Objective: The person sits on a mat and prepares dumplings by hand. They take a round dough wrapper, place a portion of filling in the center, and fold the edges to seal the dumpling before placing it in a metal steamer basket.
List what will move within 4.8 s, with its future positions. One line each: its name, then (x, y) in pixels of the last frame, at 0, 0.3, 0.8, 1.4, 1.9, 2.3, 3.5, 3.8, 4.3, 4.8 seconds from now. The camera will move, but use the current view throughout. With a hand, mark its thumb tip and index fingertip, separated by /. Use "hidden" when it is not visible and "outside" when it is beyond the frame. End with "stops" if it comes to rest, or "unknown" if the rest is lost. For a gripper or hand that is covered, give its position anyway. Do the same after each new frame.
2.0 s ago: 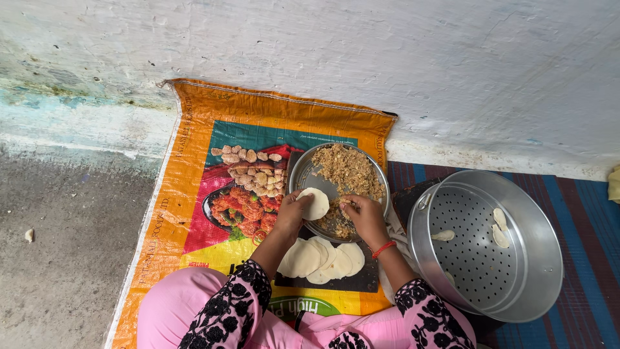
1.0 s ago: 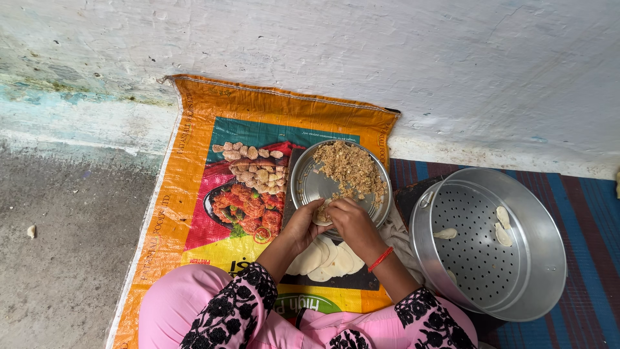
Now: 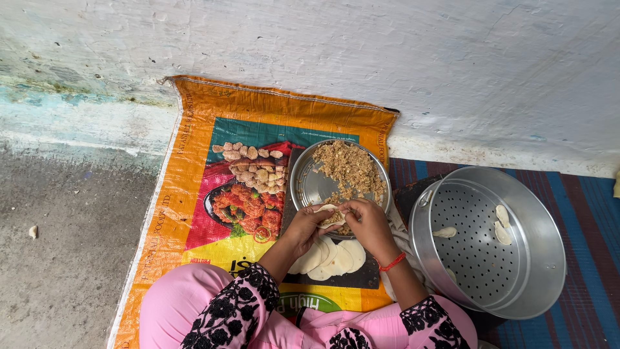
round dough wrapper / dumpling: (330, 217) (324, 217) (332, 216) (334, 216) (337, 230) (334, 227) (338, 230) stops
left hand: (330, 208)/(336, 207) (322, 204)/(334, 207) (326, 202)/(336, 206) (337, 213)/(344, 208) (343, 229)/(343, 226) (337, 220)/(342, 222) (339, 228)/(351, 223) (341, 231)/(353, 226) (343, 233)/(355, 227) (337, 227)/(347, 207)
right hand: (345, 213)/(341, 207) (326, 222)/(328, 213) (363, 204)/(361, 200) (351, 220)/(350, 213) (349, 226)/(350, 221) (350, 236)/(350, 226) (352, 232)/(353, 226) (355, 232)/(352, 226) (353, 236)/(353, 232) (351, 236)/(354, 229)

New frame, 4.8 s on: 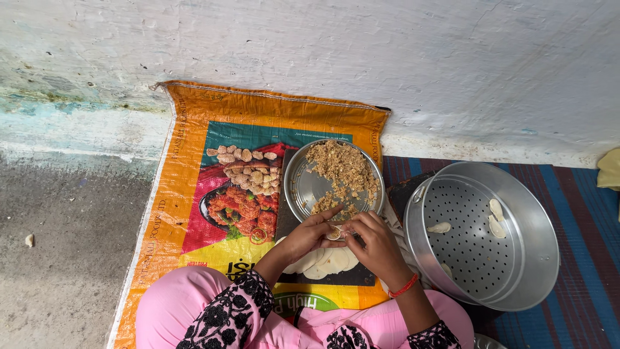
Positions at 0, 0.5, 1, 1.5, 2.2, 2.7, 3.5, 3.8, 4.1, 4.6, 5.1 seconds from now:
round dough wrapper / dumpling: (335, 233) (339, 232) (333, 233) (334, 235) (338, 235) hidden hidden (479, 223) stops
left hand: (332, 228)/(342, 207) (336, 231)/(344, 212) (333, 231)/(346, 215) (331, 236)/(351, 218) (326, 212)/(337, 206) (317, 201)/(341, 207) (276, 185)/(297, 183) (282, 186)/(306, 188) (285, 186)/(307, 191) (282, 183)/(302, 185) (290, 187)/(304, 188)
right hand: (345, 237)/(348, 230) (343, 235)/(343, 229) (339, 238)/(340, 231) (337, 239)/(342, 236) (335, 239)/(338, 232) (327, 231)/(330, 229) (452, 217)/(478, 211) (317, 258)/(324, 246) (313, 257)/(318, 252) (298, 258)/(303, 258) (303, 261)/(313, 248)

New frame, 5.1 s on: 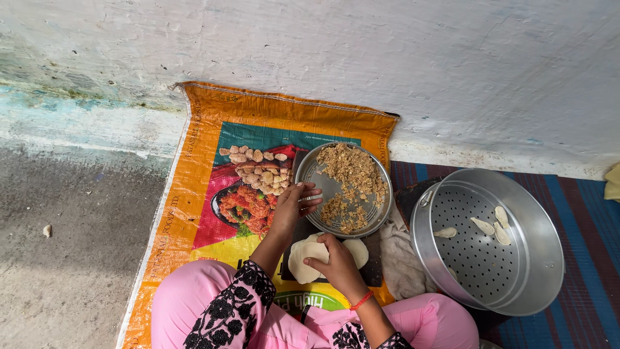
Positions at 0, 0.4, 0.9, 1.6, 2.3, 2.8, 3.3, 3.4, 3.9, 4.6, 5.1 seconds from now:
round dough wrapper / dumpling: (314, 256) (311, 273) (330, 218) (319, 203) (323, 209) (323, 195) (328, 213) (326, 214) (328, 214) (331, 216) (334, 215)
left hand: (299, 185)/(312, 186) (302, 188)/(315, 188) (318, 195)/(339, 204) (328, 199)/(330, 194) (318, 198)/(326, 199) (324, 193)/(335, 192) (320, 196)/(333, 201) (322, 195)/(333, 201) (325, 201)/(336, 204) (330, 207)/(339, 209) (330, 204)/(340, 207)
right hand: (309, 258)/(319, 246) (317, 285)/(318, 277) (330, 225)/(333, 216) (343, 222)/(345, 215) (356, 233)/(344, 222) (358, 208)/(357, 196) (335, 216)/(327, 204) (335, 220)/(327, 208) (338, 215)/(332, 209) (340, 217)/(342, 212) (351, 223)/(348, 212)

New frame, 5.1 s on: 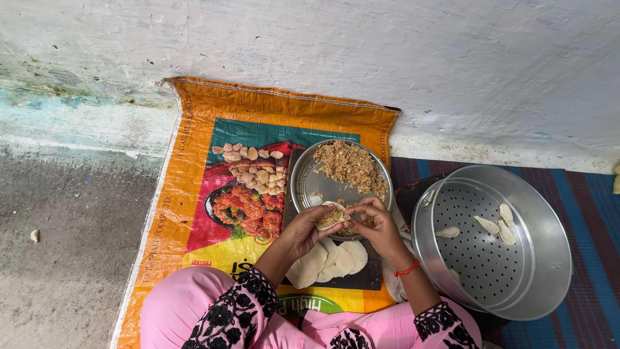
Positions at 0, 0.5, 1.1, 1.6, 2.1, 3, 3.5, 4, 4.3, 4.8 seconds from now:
round dough wrapper / dumpling: (332, 216) (333, 220) (337, 221) (338, 229) (335, 228) (338, 230) stops
left hand: (328, 205)/(339, 208) (339, 217)/(345, 217) (338, 217)/(345, 220) (344, 228)/(350, 227) (340, 225)/(346, 227) (339, 226)/(351, 223) (336, 227)/(348, 214) (339, 233)/(345, 209) (340, 235)/(348, 213) (336, 229)/(345, 210)
right hand: (351, 224)/(347, 213) (349, 221)/(346, 217) (353, 224)/(350, 220) (352, 229)/(353, 220) (347, 233)/(350, 226) stops

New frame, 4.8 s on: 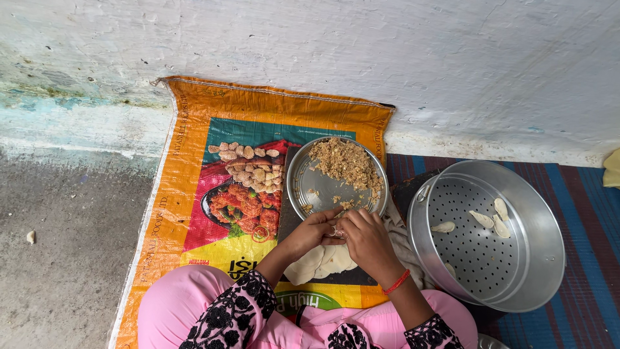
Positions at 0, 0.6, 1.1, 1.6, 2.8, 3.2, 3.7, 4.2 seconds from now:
round dough wrapper / dumpling: (336, 231) (334, 230) (332, 230) (327, 229) (508, 229) stops
flat round dough wrapper: hidden hidden hidden hidden hidden (306, 258) (326, 230) (322, 230)
flat round dough wrapper: hidden hidden hidden hidden hidden (312, 258) (335, 236) (330, 234)
left hand: (333, 227)/(342, 208) (328, 218)/(345, 210) (326, 214)/(335, 203) (321, 210)/(337, 205) (287, 182)/(308, 186) (292, 183)/(310, 187) (309, 190)/(336, 213) (325, 212)/(330, 218)
right hand: (346, 233)/(343, 226) (339, 237)/(340, 228) (335, 237)/(338, 230) (329, 236)/(331, 225) (316, 249)/(300, 238) (314, 248)/(311, 233) (340, 226)/(340, 221) (342, 232)/(345, 227)

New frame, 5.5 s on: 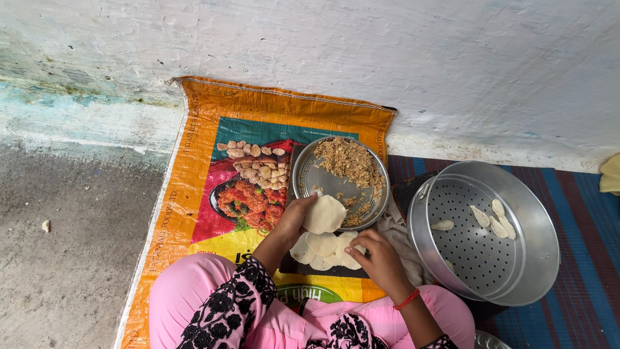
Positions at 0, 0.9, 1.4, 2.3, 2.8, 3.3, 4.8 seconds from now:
flat round dough wrapper: (321, 215) (313, 216) (318, 214) (339, 225) (339, 226) (329, 201) (320, 224)
flat round dough wrapper: (330, 213) (324, 217) (328, 213) (344, 225) (344, 226) (355, 209) (328, 246)
flat round dough wrapper: (350, 247) (332, 248) (331, 254) (336, 253) (336, 253) (336, 253) hidden
left hand: (314, 194)/(326, 203) (306, 196)/(315, 202) (312, 192)/(328, 197) (336, 211)/(343, 209) (336, 214)/(339, 213) (312, 196)/(317, 197) (317, 202)/(321, 213)
right hand: (347, 250)/(352, 245) (348, 253)/(349, 248) (331, 247)/(334, 242) (349, 217)/(344, 214) (348, 218)/(343, 216) (374, 212)/(370, 208) (337, 262)/(337, 256)

